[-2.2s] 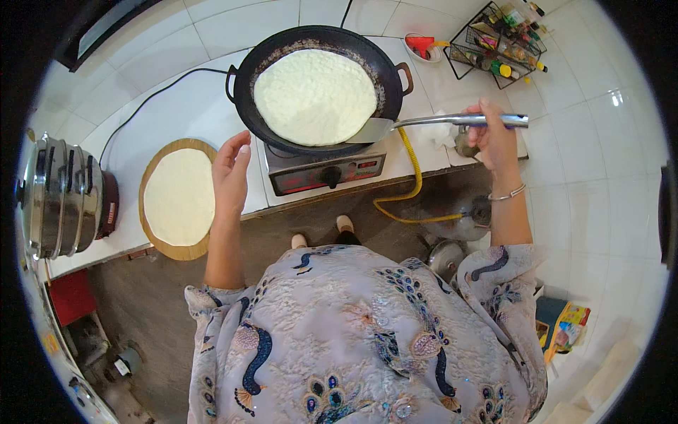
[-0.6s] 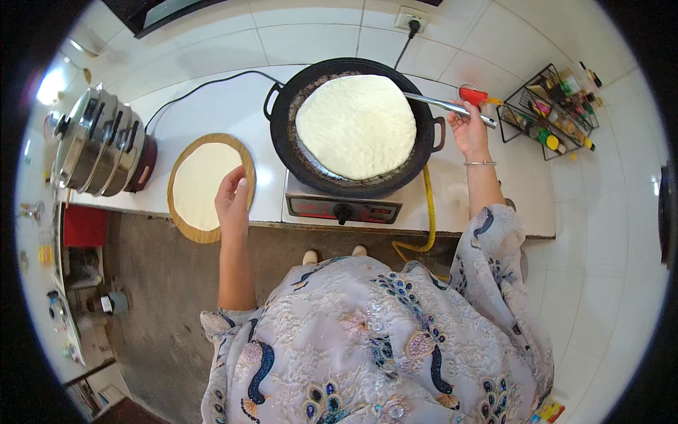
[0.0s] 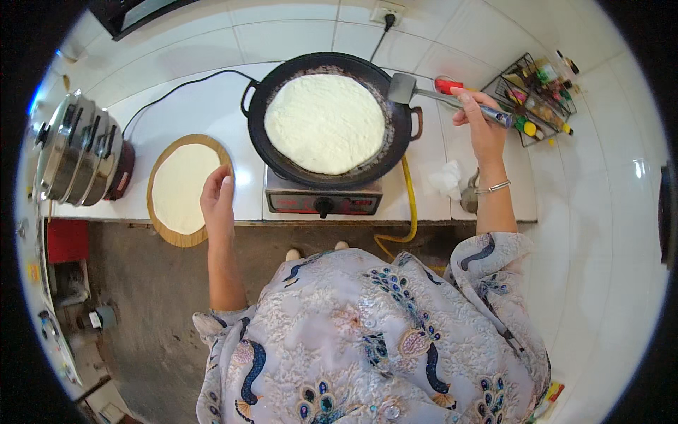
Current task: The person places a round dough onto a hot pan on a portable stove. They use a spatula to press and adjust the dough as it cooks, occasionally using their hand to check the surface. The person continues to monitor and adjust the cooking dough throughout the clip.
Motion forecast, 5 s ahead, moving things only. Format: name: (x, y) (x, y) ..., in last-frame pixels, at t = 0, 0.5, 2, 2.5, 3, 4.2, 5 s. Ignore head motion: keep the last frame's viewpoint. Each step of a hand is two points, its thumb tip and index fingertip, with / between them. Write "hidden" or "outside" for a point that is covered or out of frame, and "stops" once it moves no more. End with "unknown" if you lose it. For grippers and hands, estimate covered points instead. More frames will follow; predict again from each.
long-handled metal spatula: (449, 100) (433, 156) (409, 175) (401, 99) (405, 74) (388, 183) (399, 204)
round flatbread dough: (324, 124) (324, 124) (332, 122) (321, 135) (305, 144) (314, 120) (335, 122)
right hand: (463, 98)/(455, 95) (465, 141)/(451, 148) (433, 195)/(428, 186) (438, 98)/(427, 98) (445, 72)/(429, 69) (425, 186)/(413, 186) (430, 220)/(419, 211)

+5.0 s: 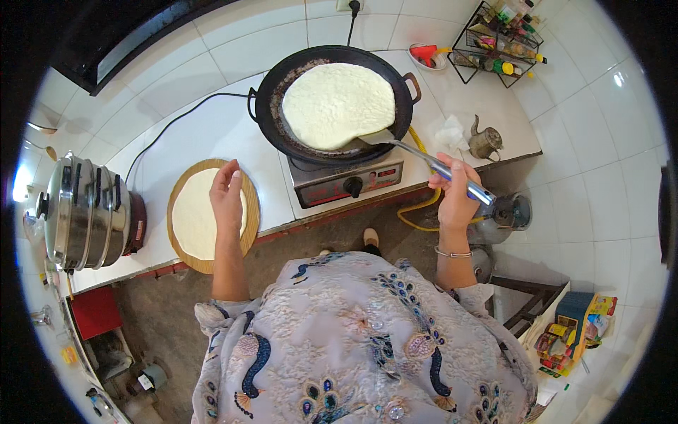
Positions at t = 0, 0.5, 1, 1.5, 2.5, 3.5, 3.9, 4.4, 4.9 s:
long-handled metal spatula: (426, 158) (412, 84) (367, 35) (435, 73) (403, 145) (397, 71) (435, 68) (435, 114) (376, 151)
round flatbread dough: (338, 105) (325, 103) (320, 98) (314, 102) (329, 94) (330, 107) (323, 112) (325, 107) (324, 96)
left hand: (237, 173)/(235, 161) (223, 175)/(220, 166) (216, 200)/(211, 192) (238, 156)/(235, 146) (328, 125)/(323, 119) (293, 141)/(286, 133) (291, 142)/(284, 134) (293, 121)/(291, 112) (315, 120)/(314, 115)
right hand: (459, 163)/(445, 159) (442, 85)/(436, 87) (400, 24)/(391, 26) (448, 56)/(448, 63) (444, 153)/(432, 151) (420, 68)/(413, 66) (450, 66)/(447, 63) (461, 92)/(455, 102) (414, 160)/(405, 156)

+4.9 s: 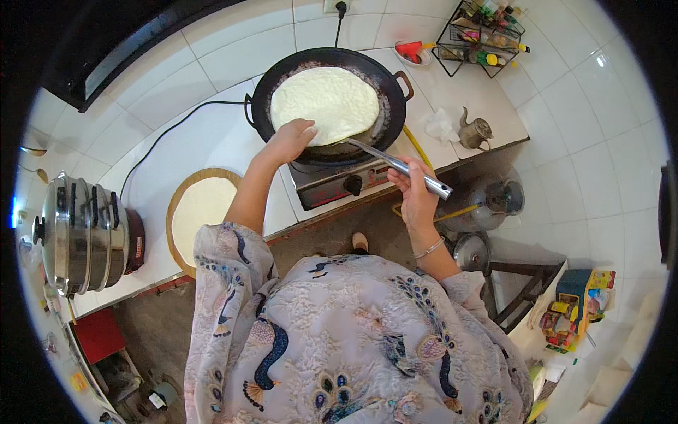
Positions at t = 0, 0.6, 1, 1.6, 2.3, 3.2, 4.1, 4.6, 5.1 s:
long-handled metal spatula: (383, 157) (425, 108) (391, 78) (445, 98) (393, 163) (419, 106) (442, 111) (405, 162) (387, 142)
round flatbread dough: (324, 105) (336, 114) (321, 121) (310, 122) (330, 104) (327, 118) (324, 109) (324, 109) (327, 103)
left hand: (315, 130)/(312, 124) (331, 127)/(322, 123) (309, 147)/(300, 151) (281, 137)/(275, 132) (334, 129)/(329, 122) (314, 136)/(306, 130) (307, 157)/(304, 143) (260, 186)/(263, 174) (248, 199)/(254, 188)
right hand: (421, 163)/(411, 160) (443, 111)/(437, 108) (417, 75)/(409, 74) (454, 84)/(452, 89) (424, 170)/(413, 164) (443, 108)/(433, 104) (451, 99)/(450, 104) (436, 153)/(426, 155) (423, 135)/(408, 135)

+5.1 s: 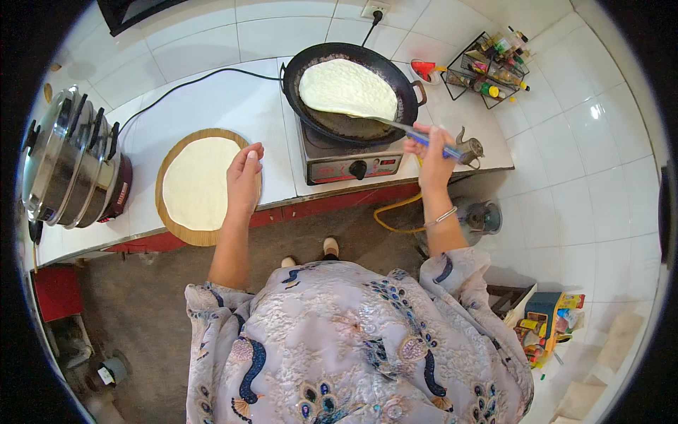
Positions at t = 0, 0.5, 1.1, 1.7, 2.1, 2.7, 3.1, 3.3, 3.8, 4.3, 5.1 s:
long-handled metal spatula: (404, 128) (414, 107) (421, 127) (394, 156) (437, 159) (427, 90) (470, 109) (464, 122) (401, 137) (444, 119) (462, 104)
round flatbread dough: (347, 91) (349, 94) (345, 95) (337, 92) (344, 100) (326, 96) (320, 101) (322, 100) (332, 89) (338, 105) (324, 106)
right hand: (438, 129)/(424, 127) (468, 96)/(451, 103) (466, 122)/(449, 126) (416, 173)/(409, 164) (467, 168)/(454, 160) (443, 99)/(435, 90) (487, 109)/(480, 106) (485, 119)/(475, 120) (430, 150)/(417, 142) (462, 128)/(456, 120) (478, 107)/(471, 103)

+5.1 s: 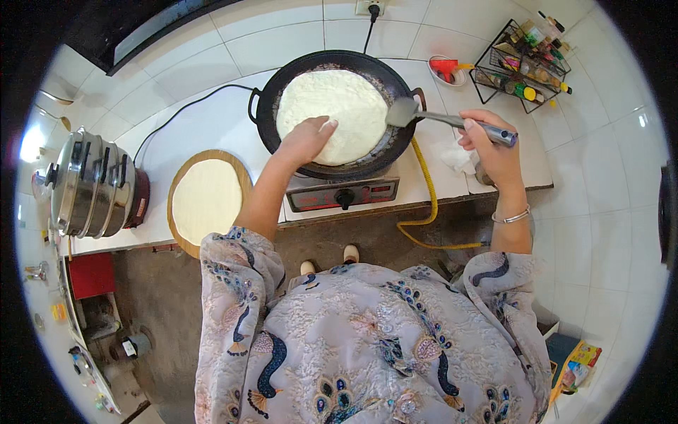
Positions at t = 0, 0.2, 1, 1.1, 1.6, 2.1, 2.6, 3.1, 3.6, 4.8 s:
long-handled metal spatula: (449, 120) (450, 130) (420, 179) (439, 172) (414, 113) (452, 117) (402, 165) (337, 175) (382, 159) (400, 190)
round flatbread dough: (332, 117) (335, 115) (343, 109) (347, 115) (343, 118) (335, 112) (335, 112) (329, 112) (340, 126) (288, 153)
left hand: (334, 123)/(325, 121) (322, 118)/(316, 116) (367, 150)/(354, 146) (385, 147)/(369, 145) (306, 131)/(301, 128) (230, 159)/(245, 151) (224, 185)/(243, 178) unknown
right hand: (468, 123)/(463, 117) (472, 122)/(466, 123) (453, 190)/(444, 181) (465, 184)/(458, 175) (428, 123)/(425, 113) (480, 136)/(474, 125) (432, 154)/(433, 156) (362, 187)/(361, 177) (434, 173)/(423, 171) (430, 190)/(434, 183)

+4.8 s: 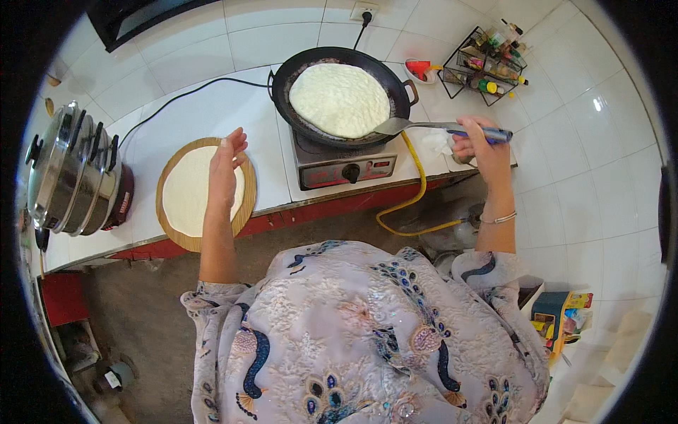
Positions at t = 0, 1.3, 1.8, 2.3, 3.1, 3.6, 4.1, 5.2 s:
long-handled metal spatula: (441, 126) (443, 116) (399, 50) (381, 42) (440, 80) (424, 106) (408, 148) (434, 79)
round flatbread dough: (339, 101) (354, 90) (339, 101) (337, 103) (335, 96) (335, 96) (343, 91) (350, 97)
left hand: (223, 140)/(239, 132) (282, 109)/(288, 110) (248, 149)/(252, 149) (239, 181)/(243, 176) (252, 137)/(262, 135) (243, 121)/(257, 119) (335, 97)/(331, 102) (350, 107)/(339, 104)
right hand: (468, 119)/(463, 121) (459, 123)/(455, 119) (430, 43)/(426, 45) (410, 28)/(404, 30) (447, 66)/(451, 70) (439, 94)/(445, 105) (440, 158)/(427, 154) (453, 86)/(444, 79)

